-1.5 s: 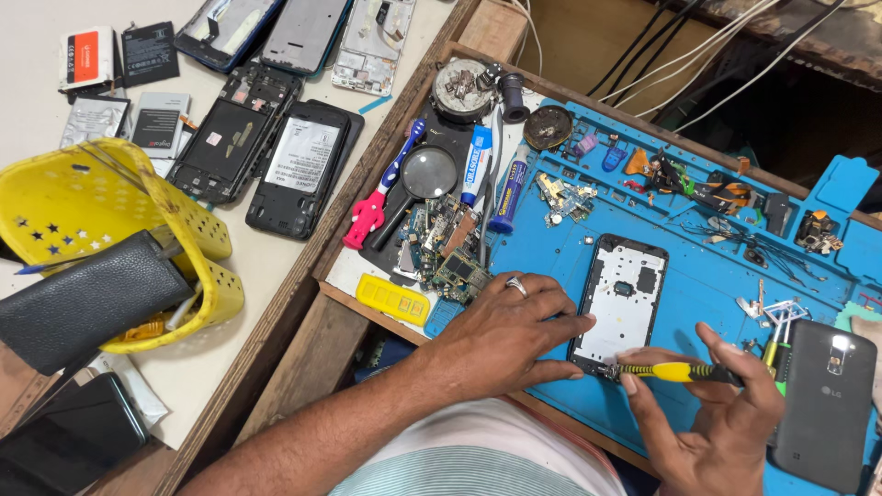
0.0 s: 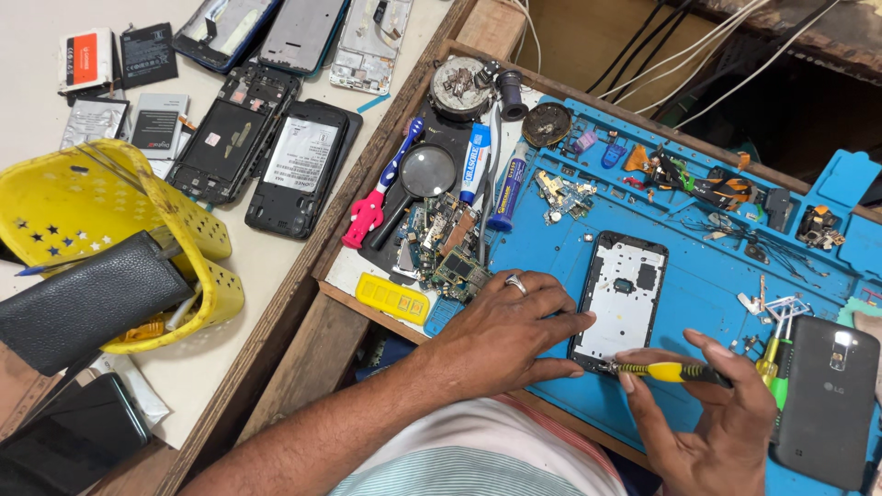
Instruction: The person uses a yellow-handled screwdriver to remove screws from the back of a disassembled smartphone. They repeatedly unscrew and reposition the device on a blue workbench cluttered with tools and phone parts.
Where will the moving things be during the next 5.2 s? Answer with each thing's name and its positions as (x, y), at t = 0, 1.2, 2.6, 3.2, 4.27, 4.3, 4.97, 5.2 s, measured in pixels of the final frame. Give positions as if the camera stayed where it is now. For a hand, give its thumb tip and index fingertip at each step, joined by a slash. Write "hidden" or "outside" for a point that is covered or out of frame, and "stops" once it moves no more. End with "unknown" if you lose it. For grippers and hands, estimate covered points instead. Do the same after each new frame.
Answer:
yellow and black screwdriver: (666, 372) (687, 364) (675, 372) (663, 371) (673, 364) (673, 364) (653, 392) (693, 372)
right hand: (627, 381)/(710, 344) (650, 374)/(744, 339) (629, 373)/(726, 351) (627, 385)/(703, 356) (632, 374)/(729, 335) (634, 374)/(729, 335) (622, 392)/(670, 359) (652, 382)/(755, 338)

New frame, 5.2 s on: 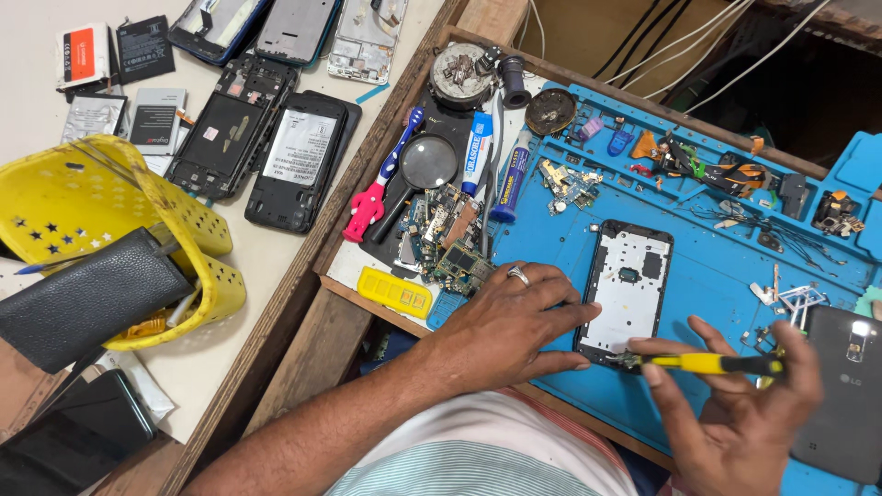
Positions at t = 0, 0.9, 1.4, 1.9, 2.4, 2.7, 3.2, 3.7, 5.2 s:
yellow and black screwdriver: (700, 364) (783, 365) (783, 362) (786, 361) (764, 357) (760, 355) (775, 345) (811, 350) (772, 343)
disassembled black smartphone with silver plate: (624, 295) (626, 301) (626, 301) (626, 301) (626, 301) (634, 282) (629, 299) (644, 296) (626, 313)
left hand: (582, 374)/(590, 313) (539, 388)/(547, 376) (552, 383)/(545, 370) (545, 388)/(541, 383) (608, 390)/(601, 373) (678, 386)/(664, 363) (595, 375)/(605, 339) (609, 365)/(670, 302) (631, 376)/(633, 274)
right hand: (659, 374)/(765, 329) (728, 362)/outside (725, 359)/(879, 329) (732, 359)/outside (720, 359)/(853, 319) (716, 367)/(842, 324) (736, 355)/(863, 312) (761, 354)/outside (732, 342)/(848, 335)

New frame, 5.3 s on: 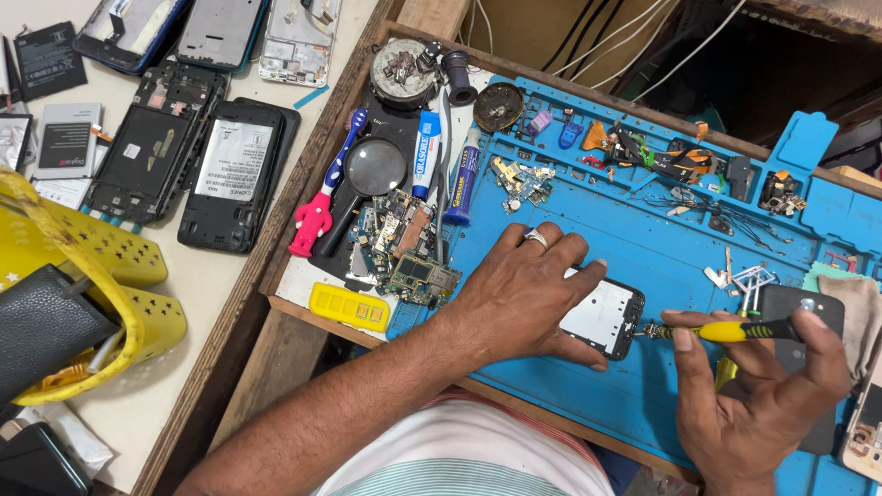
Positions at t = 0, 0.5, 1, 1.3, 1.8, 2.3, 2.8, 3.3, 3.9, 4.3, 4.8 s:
right hand: (686, 333)/(783, 322) (680, 332)/(785, 321) (682, 332)/(795, 312) (676, 337)/(778, 306) (666, 332)/(766, 304) (664, 335)/(786, 317) (663, 339)/(785, 316) (663, 340)/(790, 318) (668, 346)/(782, 314) (669, 345)/(787, 306) (687, 346)/(805, 321)

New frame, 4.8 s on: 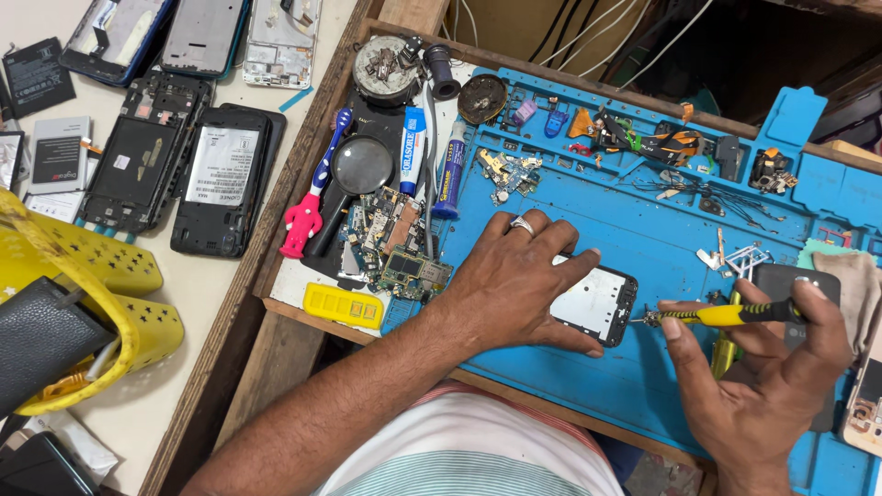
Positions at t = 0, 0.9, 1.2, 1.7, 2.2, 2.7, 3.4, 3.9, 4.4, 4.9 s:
yellow and black screwdriver: (718, 316) (706, 311) (689, 306) (710, 301) (704, 309) (709, 310) (707, 305) (714, 303) (710, 309) (705, 304)
right hand: (679, 328)/(794, 296) (657, 313)/(773, 284) (658, 311)/(745, 268) (668, 315)/(783, 284) (668, 321)/(777, 303) (661, 315)/(783, 301) (664, 320)/(780, 281) (664, 321)/(780, 285) (657, 319)/(778, 293) (655, 319)/(771, 285)

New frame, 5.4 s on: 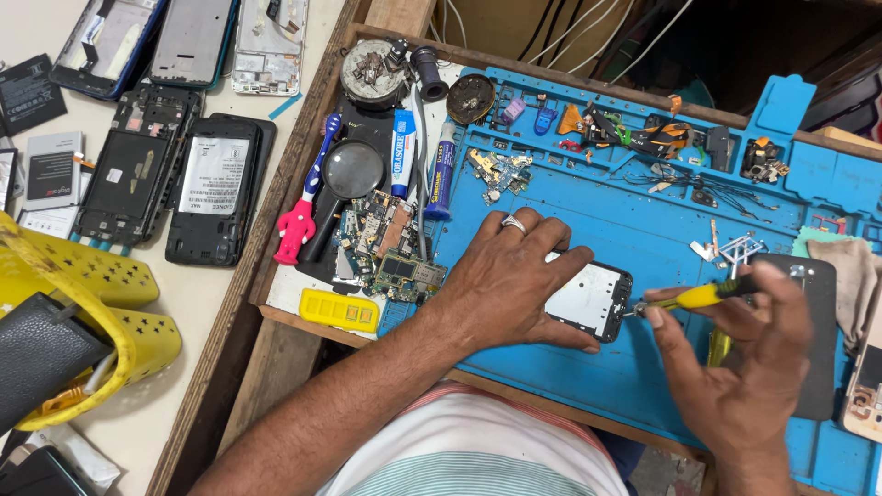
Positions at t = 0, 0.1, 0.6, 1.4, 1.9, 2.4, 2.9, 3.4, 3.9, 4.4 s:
yellow and black screwdriver: (696, 298) (681, 312) (790, 317) (785, 312) (724, 299) (698, 296) (684, 301) (685, 294) stops
disassembled black smartphone with silver plate: (576, 292) (573, 296) (571, 312) (554, 320) (565, 308) stops
left hand: (590, 360)/(579, 260) (590, 361)/(578, 261) (577, 337)/(579, 271) (568, 328)/(608, 280) (581, 358)/(582, 272) stops
right hand: (659, 314)/(756, 270) (646, 327)/(721, 279) (730, 328)/(844, 307) (729, 322)/(831, 293) (682, 314)/(797, 280) (664, 307)/(763, 285) (650, 313)/(746, 289) (645, 306)/(742, 277) stops

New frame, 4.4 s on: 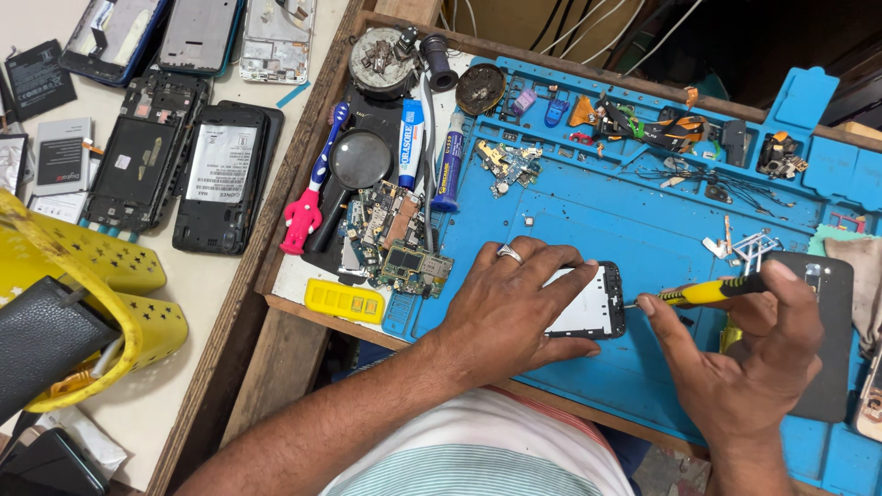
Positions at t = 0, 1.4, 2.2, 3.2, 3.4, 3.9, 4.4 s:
left hand: (590, 359)/(588, 270) (592, 360)/(595, 243) (592, 356)/(597, 247) stops

